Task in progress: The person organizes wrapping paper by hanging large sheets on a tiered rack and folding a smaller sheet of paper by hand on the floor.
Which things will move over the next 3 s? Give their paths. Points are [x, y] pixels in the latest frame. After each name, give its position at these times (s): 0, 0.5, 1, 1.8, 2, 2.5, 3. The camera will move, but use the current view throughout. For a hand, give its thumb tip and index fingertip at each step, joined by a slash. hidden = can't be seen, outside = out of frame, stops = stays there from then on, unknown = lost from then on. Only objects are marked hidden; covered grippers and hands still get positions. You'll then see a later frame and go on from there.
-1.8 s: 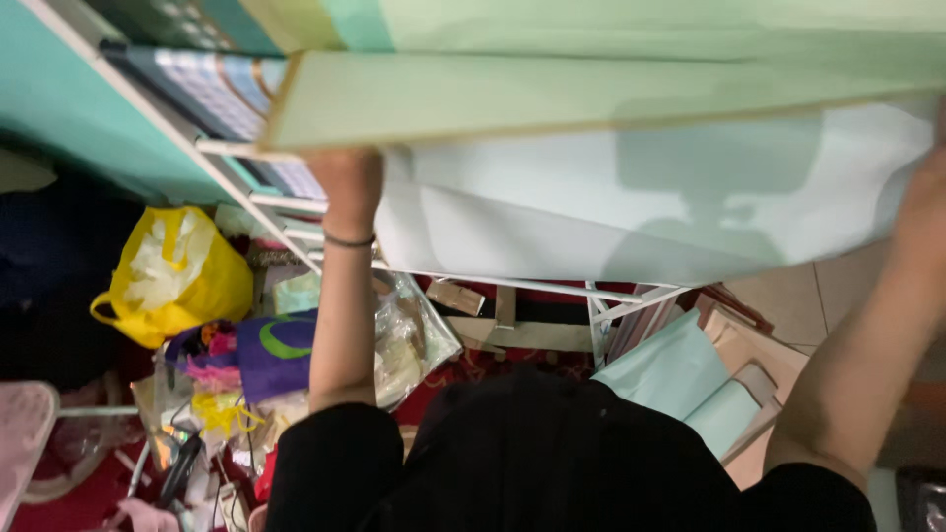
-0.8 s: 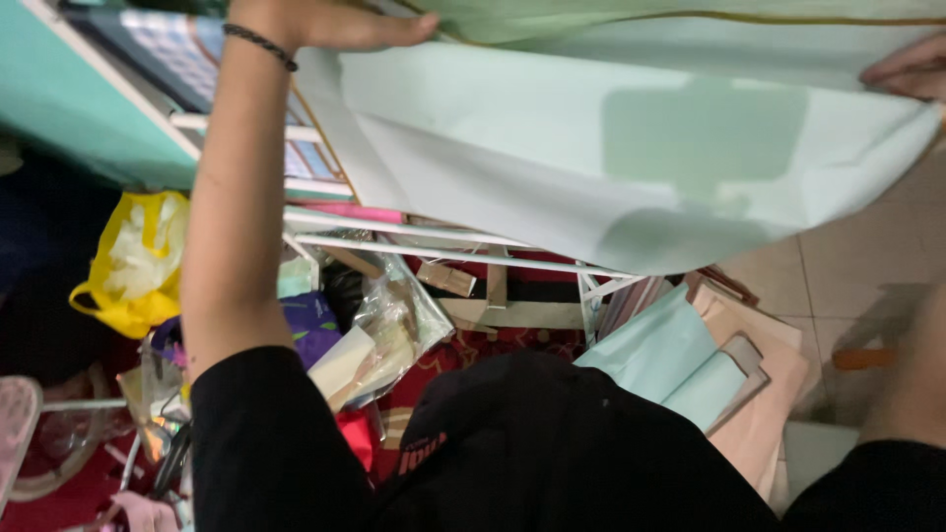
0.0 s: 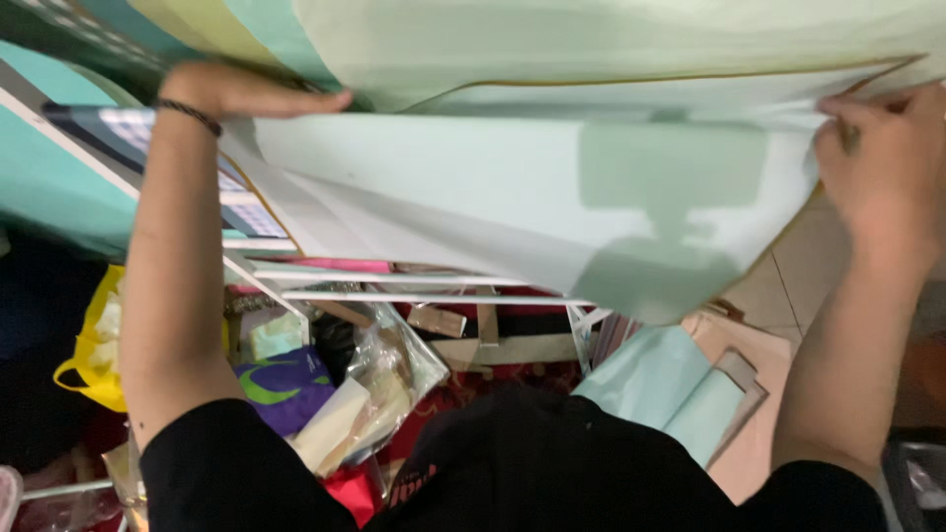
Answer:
pale blue gold-edged wrapping paper sheet: [540, 185] [517, 188] [523, 200] [513, 209] [521, 197] stops
left hand: [343, 100]/[334, 106] [356, 152]/[345, 123] [331, 162]/[381, 118] [452, 166]/[400, 151] [437, 124]/[372, 157] [404, 131]/[386, 152] [404, 174]/[390, 132]
right hand: [842, 137]/[830, 101] [637, 118]/[651, 115] [634, 122]/[641, 123] [691, 146]/[686, 133] [879, 158]/[869, 160] [807, 160]/[807, 183] [801, 136]/[806, 139]

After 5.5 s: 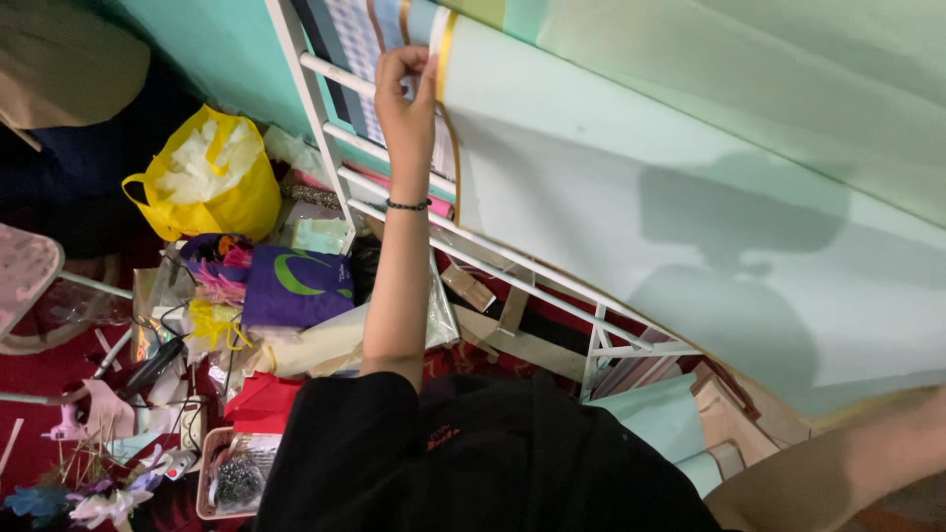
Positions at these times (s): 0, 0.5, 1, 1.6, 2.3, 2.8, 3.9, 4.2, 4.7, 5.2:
pale blue gold-edged wrapping paper sheet: [687, 222] [652, 211] [611, 197] stops
left hand: [436, 68]/[435, 68] outside outside outside outside outside [279, 9]/outside outside [265, 6]/outside [284, 12]/[285, 7]

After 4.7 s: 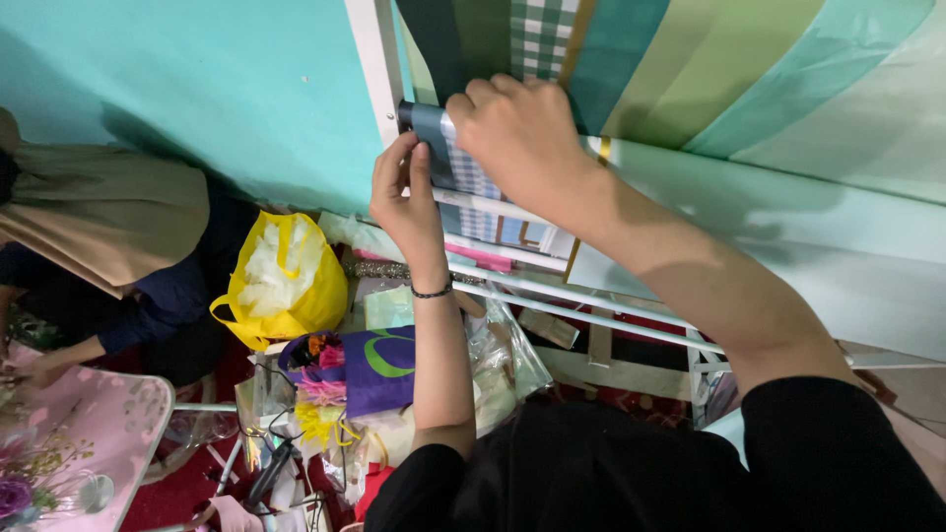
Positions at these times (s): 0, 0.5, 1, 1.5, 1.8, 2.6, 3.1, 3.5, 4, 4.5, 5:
left hand: [419, 158]/[418, 147] [434, 156]/[433, 151] [437, 166]/[445, 161] [451, 174]/[437, 166] [454, 173]/[444, 172] [460, 176]/[452, 174] [465, 180]/[444, 164] [476, 186]/[459, 183] [476, 186]/[460, 187] [479, 184]/[460, 179] [483, 181]/[466, 176]
right hand: [475, 136]/[481, 135] [471, 156]/[485, 133] [459, 146]/[462, 128] [510, 157]/[513, 126] [486, 157]/[492, 129] [467, 149]/[476, 126] [497, 167]/[503, 130] [497, 152]/[504, 125] [487, 145]/[494, 123] [549, 178]/[556, 137] [518, 164]/[530, 130]

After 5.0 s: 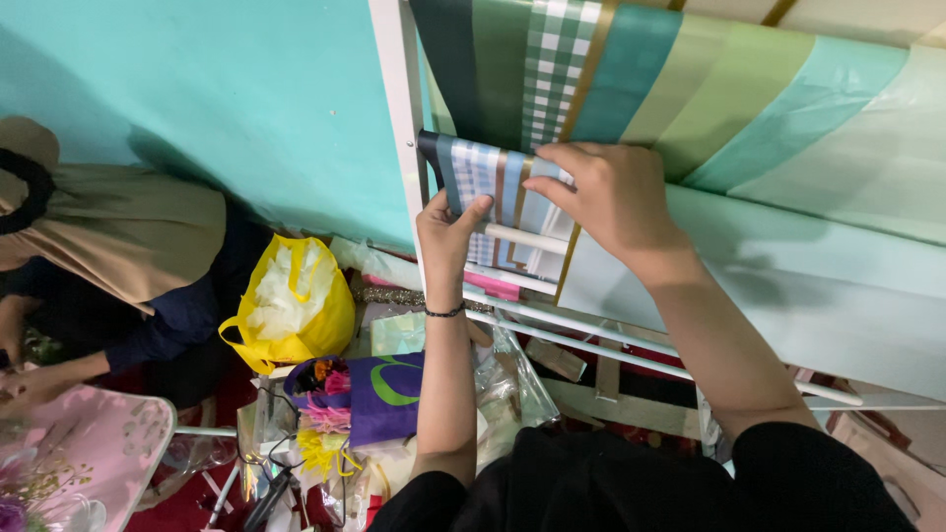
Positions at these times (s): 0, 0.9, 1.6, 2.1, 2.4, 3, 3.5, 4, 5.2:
pale blue gold-edged wrapping paper sheet: [776, 288] [824, 284] [876, 303] [863, 320] [887, 317] [840, 281] outside outside [896, 277]
left hand: [497, 204]/[482, 199] [588, 211]/[583, 166] [590, 196]/[594, 166] [598, 217]/[596, 171] [634, 214]/[625, 168] [637, 215]/[622, 180] [640, 213]/[629, 180] [622, 209]/[606, 174] [741, 283]/[705, 254]
right hand: [531, 188]/[543, 158] [591, 208]/[598, 173] [628, 224]/[636, 209] [634, 214]/[667, 190] [655, 254]/[665, 240] [729, 287]/[731, 272] [914, 316]/[897, 322] outside outside

